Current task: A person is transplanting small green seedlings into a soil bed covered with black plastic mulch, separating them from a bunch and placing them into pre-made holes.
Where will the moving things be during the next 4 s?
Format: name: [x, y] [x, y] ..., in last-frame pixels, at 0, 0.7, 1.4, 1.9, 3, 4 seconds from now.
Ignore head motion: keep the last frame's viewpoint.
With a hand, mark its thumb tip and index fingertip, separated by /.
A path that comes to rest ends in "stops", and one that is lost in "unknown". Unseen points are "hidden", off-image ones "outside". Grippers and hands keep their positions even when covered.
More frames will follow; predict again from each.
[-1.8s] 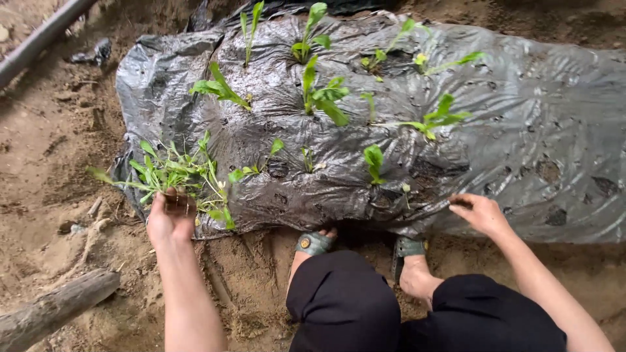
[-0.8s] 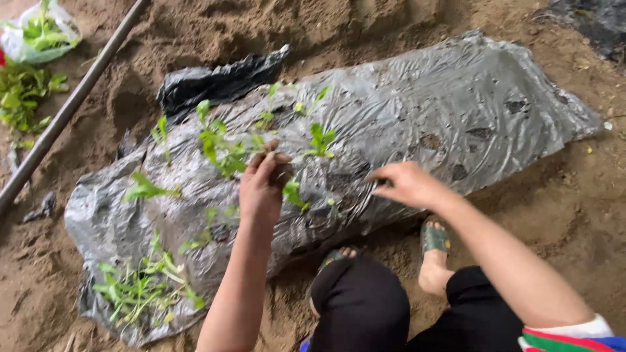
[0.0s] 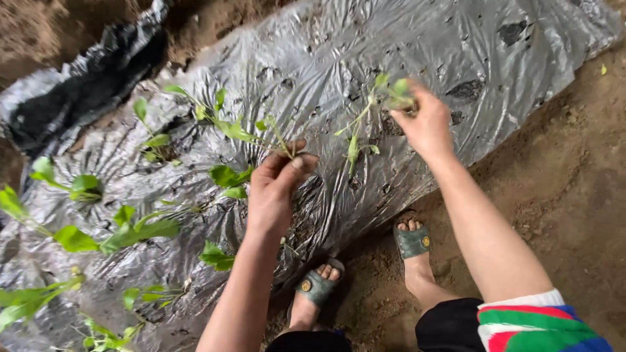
small green seedling: [279, 139] [307, 166] [307, 169] [296, 175] [283, 185] [292, 213]
thin, long-stemmed tangled seedlings: [370, 110] [359, 103] stops
left hand: [300, 161]/[303, 144] [307, 204]/[301, 174] [302, 197]/[307, 195] [287, 195]/[295, 195] [294, 236]/[290, 235] [288, 242]/[284, 235]
right hand: [392, 115]/[401, 89] [303, 188]/[308, 183] [304, 186]/[308, 180] [297, 194]/[298, 189] [284, 202]/[282, 183] [298, 231]/[296, 224]

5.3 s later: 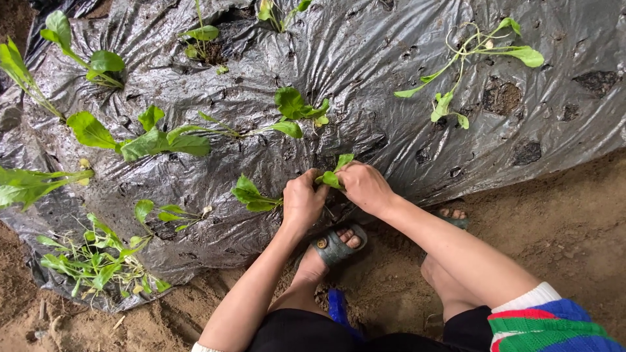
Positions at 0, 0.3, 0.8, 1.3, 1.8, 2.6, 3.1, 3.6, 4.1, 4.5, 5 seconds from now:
left hand: [326, 186]/[323, 178] [326, 190]/[324, 181] [323, 189]/[324, 180] [320, 193]/[317, 180] [323, 192]/[325, 178] [134, 254]/[137, 245] [159, 269]/[143, 271] [104, 291]/[100, 282] [125, 283]/[122, 278] [145, 267]/[143, 267] [124, 270]/[131, 267]
right hand: [341, 187]/[343, 186] [337, 186]/[337, 184] [345, 182]/[337, 180] [359, 180]/[354, 165] [344, 182]/[343, 175] [354, 184]/[349, 173] [361, 185]/[357, 171] [362, 180]/[360, 164] [365, 178]/[364, 165] stops

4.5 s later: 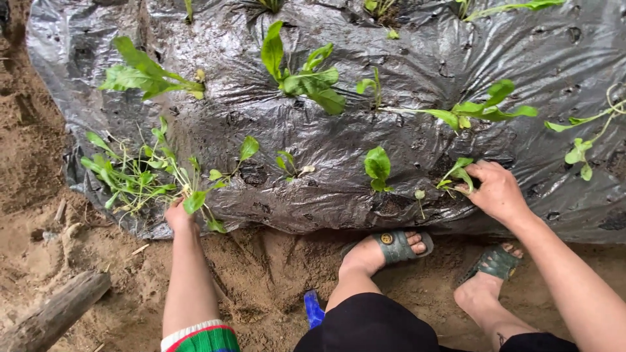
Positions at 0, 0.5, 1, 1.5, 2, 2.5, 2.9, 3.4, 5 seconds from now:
bunch of leafy seedlings: hidden [175, 172] [175, 167] [171, 171] [156, 162] [173, 176] [175, 161] [150, 167] outside
left hand: [189, 199]/[184, 198] [178, 195]/[184, 195] [174, 196]/[173, 187] [203, 199]/[192, 196] [162, 197]/[155, 194] [196, 208]/[198, 202] [195, 190]/[199, 187] [163, 207]/[167, 198] outside
right hand: [458, 187]/[464, 172] [454, 186]/[461, 170] [452, 186]/[459, 168] [450, 187]/[456, 168] [458, 190]/[460, 171] [582, 232]/[585, 203] outside outside unknown

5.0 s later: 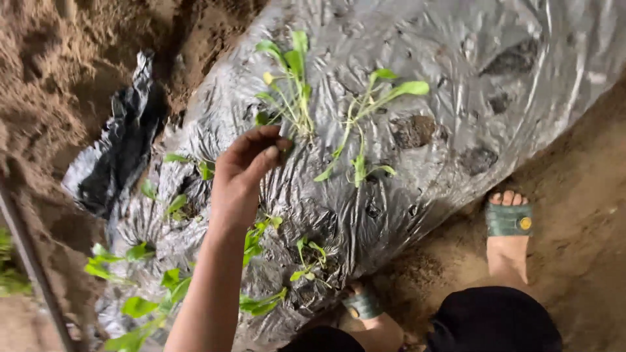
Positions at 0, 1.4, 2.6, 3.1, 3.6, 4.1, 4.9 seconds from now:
thin, long-stemmed tangled seedlings: [359, 117] [359, 117] [359, 117] [359, 117] [394, 96] [374, 91] [374, 91]
bunch of leafy seedlings: [291, 96] [291, 96] [291, 96] [289, 83] [400, 53] [393, 57] [392, 64]
left hand: [274, 151]/[275, 132] [203, 155]/[194, 138] [340, 213]/[330, 194] [357, 209]/[344, 185] stops

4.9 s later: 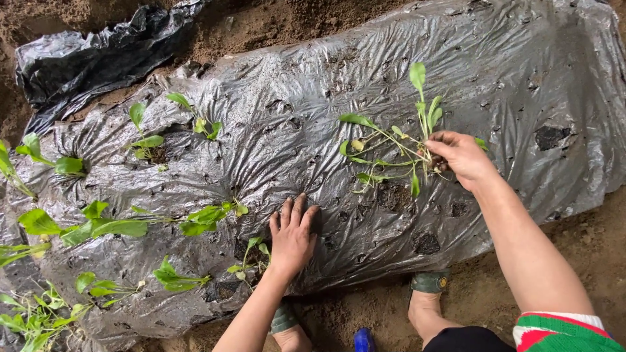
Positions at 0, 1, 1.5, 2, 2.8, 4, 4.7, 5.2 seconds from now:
seedling with two long leaves: [422, 108] [400, 135] [388, 146] [369, 156] [377, 170] [318, 60] [325, 62] [293, 63]
left hand: [314, 239]/[315, 210] [315, 238]/[316, 210] [356, 226]/[352, 209] [361, 218]/[357, 204] [341, 218]/[342, 209] [281, 124]/[280, 108] [287, 122]/[280, 119] [287, 132]/[278, 107]
right hand: [425, 143]/[428, 143] [423, 173]/[424, 170] [381, 203]/[384, 200] [366, 203]/[369, 203] [346, 212]/[344, 205] [278, 69]/[281, 67] [284, 71]/[287, 68] [281, 86]/[283, 83]

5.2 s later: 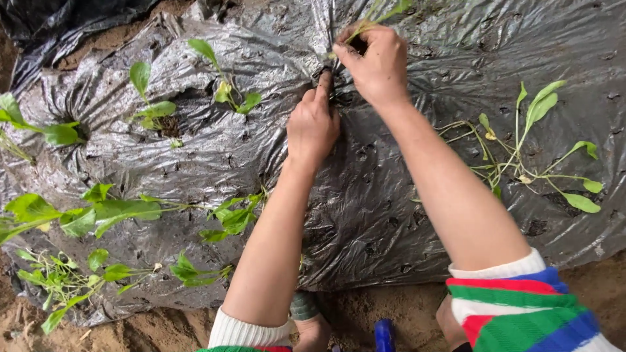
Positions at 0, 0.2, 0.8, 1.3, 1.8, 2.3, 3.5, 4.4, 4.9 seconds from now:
seedling with two long leaves: [370, 20] [349, 24] [328, 41] [319, 55] [350, 49] [354, 39] stops
left hand: [332, 108]/[324, 73] [333, 116]/[326, 83] [333, 120]/[327, 85] [333, 118]/[326, 84] [333, 119]/[326, 84] [342, 153]/[339, 122] [348, 205]/[347, 175] [342, 195]/[343, 169] [346, 196]/[344, 168]
right hand: [337, 47]/[341, 43] [335, 63]/[341, 61] [334, 64]/[337, 70] [326, 78]/[331, 68] [337, 81]/[340, 64] [394, 116]/[392, 89] [508, 216]/[508, 211] [347, 148]/[357, 138] [353, 150]/[354, 143]

